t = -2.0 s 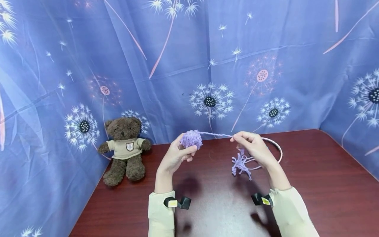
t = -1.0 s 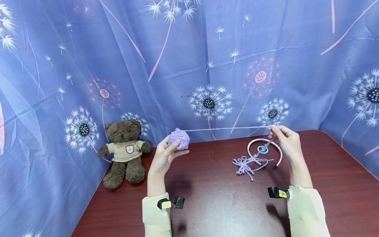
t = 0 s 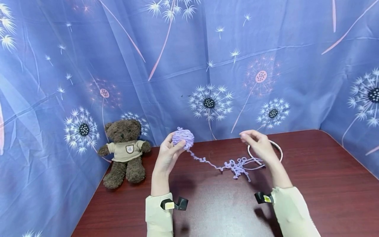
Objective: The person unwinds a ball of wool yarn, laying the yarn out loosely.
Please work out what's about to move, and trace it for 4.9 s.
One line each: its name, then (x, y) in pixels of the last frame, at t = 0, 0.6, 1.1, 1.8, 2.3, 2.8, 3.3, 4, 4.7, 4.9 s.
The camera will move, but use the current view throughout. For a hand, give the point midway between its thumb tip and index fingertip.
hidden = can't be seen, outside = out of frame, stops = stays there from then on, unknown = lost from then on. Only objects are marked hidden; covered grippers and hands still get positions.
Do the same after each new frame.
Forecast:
purple ball of yarn: (184, 139) (199, 142) (205, 157) (208, 166) (210, 168) (206, 164) (193, 152) (192, 150) (199, 150) (196, 149)
left hand: (185, 137) (201, 141) (208, 156) (213, 164) (214, 157) (214, 160) (199, 150) (197, 147) (205, 148) (202, 148)
right hand: (243, 135) (209, 154) (227, 141) (226, 142) (238, 135) (249, 130) (265, 126) (247, 132) (218, 147) (230, 139)

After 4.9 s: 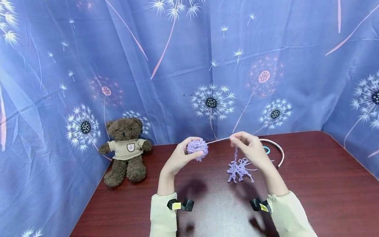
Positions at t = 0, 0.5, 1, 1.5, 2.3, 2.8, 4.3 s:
purple ball of yarn: (198, 149) (191, 147) (189, 146) (182, 144) (196, 145) (198, 148) (198, 141)
left hand: (204, 147) (197, 144) (194, 144) (186, 141) (201, 143) (203, 148) (203, 140)
right hand: (232, 139) (268, 127) (287, 126) (289, 127) (209, 153) (229, 141) (210, 153)

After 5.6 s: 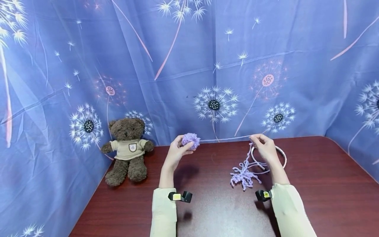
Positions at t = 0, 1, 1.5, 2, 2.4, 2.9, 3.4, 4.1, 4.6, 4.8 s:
purple ball of yarn: (191, 142) (191, 139) (203, 142) (204, 142) (201, 142) (201, 145) (196, 145) (198, 151) (192, 147) (194, 146)
left hand: (193, 140) (194, 138) (205, 140) (206, 141) (204, 142) (204, 145) (200, 143) (202, 148) (197, 144) (198, 142)
right hand: (253, 136) (243, 138) (211, 152) (209, 157) (219, 148) (242, 132) (256, 130) (265, 129) (265, 131) (255, 133)

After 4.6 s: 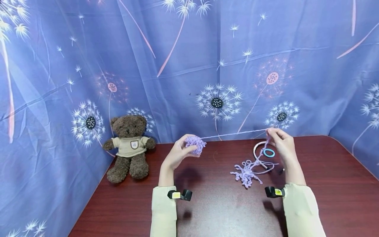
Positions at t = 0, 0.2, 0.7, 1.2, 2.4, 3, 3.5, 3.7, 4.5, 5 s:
purple ball of yarn: (195, 145) (196, 144) (204, 146) (202, 145) (193, 145) (199, 146) (202, 146) (198, 144) (205, 143) (205, 140)
left hand: (199, 143) (201, 141) (208, 143) (207, 141) (198, 140) (203, 140) (206, 140) (202, 138) (200, 140) (203, 137)
right hand: (269, 130) (259, 132) (217, 144) (223, 142) (270, 130) (240, 138) (221, 152) (230, 146) (269, 132) (240, 138)

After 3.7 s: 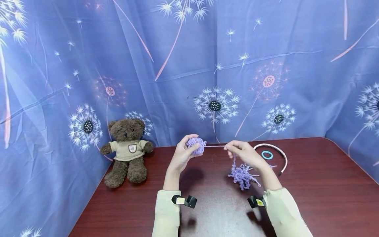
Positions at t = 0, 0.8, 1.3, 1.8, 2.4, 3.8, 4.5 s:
purple ball of yarn: (196, 146) (203, 145) (203, 142) (208, 144) (192, 140) (195, 148) (208, 143)
left hand: (200, 141) (198, 143) (201, 140) (206, 144) (190, 140) (194, 141) (206, 142)
right hand: (228, 149) (266, 134) (238, 140) (213, 154) (240, 139) (240, 138) (215, 150)

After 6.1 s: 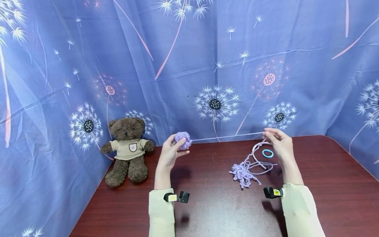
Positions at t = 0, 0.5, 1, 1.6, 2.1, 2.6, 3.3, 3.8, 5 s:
purple ball of yarn: (182, 141) (192, 141) (208, 148) (213, 158) (200, 151) (193, 146) (190, 152) (189, 155) (185, 149)
left hand: (186, 137) (195, 138) (212, 145) (217, 152) (205, 147) (197, 143) (196, 145) (195, 148) (191, 144)
right hand: (266, 131) (245, 136) (213, 150) (223, 147) (241, 136) (254, 133) (274, 129) (278, 129) (289, 132)

